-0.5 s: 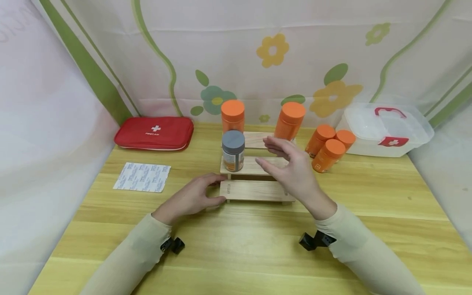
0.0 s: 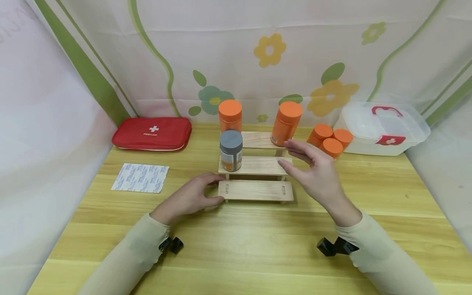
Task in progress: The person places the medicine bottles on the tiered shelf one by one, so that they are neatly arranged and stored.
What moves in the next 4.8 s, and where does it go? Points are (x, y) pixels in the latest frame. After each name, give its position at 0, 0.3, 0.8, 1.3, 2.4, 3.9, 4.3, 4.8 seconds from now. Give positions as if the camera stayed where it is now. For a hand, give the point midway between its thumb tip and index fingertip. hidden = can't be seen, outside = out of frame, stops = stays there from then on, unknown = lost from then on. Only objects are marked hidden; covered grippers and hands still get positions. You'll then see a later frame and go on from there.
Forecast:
right hand: (285, 154) (300, 156) (321, 158) (343, 158) (332, 151) (338, 151) (338, 149) (333, 146)

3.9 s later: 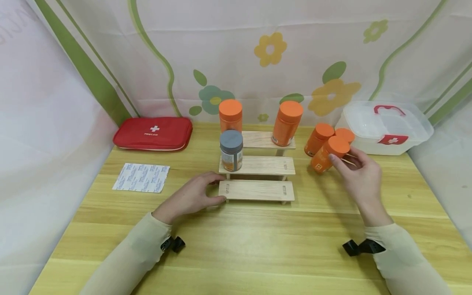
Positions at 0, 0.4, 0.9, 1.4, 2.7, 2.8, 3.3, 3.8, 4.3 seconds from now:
orange medicine bottle: (330, 155) (330, 152) (325, 148) (307, 148) (286, 152) stops
right hand: (339, 150) (339, 149) (334, 146) (317, 145) (292, 151) (291, 152) (293, 153) (319, 151) (344, 150)

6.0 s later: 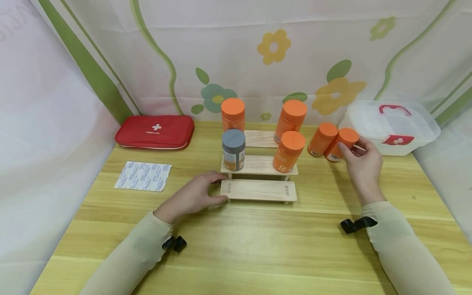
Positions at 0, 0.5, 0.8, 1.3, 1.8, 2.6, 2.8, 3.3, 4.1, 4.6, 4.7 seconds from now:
orange medicine bottle: (341, 145) (343, 146) (345, 147) (351, 150) (352, 156) (341, 164) (338, 166) (326, 170) (282, 176) (256, 177) (254, 178)
right hand: (350, 138) (352, 140) (355, 140) (361, 146) (364, 152) (353, 164) (349, 166) (337, 171) (292, 180) (263, 179) (260, 178)

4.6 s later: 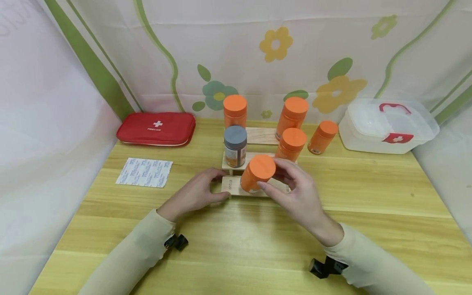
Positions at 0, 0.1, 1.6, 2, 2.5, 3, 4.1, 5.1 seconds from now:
orange medicine bottle: (257, 173) (255, 174) (234, 174) stops
right hand: (264, 175) (261, 174) (237, 176) (238, 176) (256, 174) (274, 173) (334, 151) (337, 135)

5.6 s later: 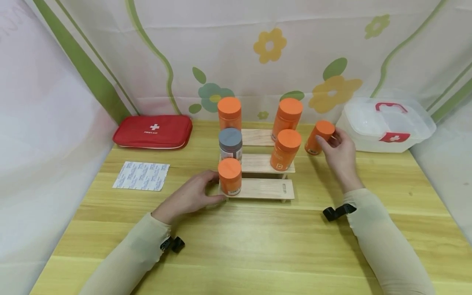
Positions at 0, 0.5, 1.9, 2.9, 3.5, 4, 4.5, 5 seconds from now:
orange medicine bottle: (319, 138) (319, 137) (327, 142) (336, 156) (328, 168) (314, 175) (300, 178) (288, 179)
right hand: (326, 130) (326, 130) (335, 137) (346, 152) (339, 167) (325, 176) (309, 179) (295, 179)

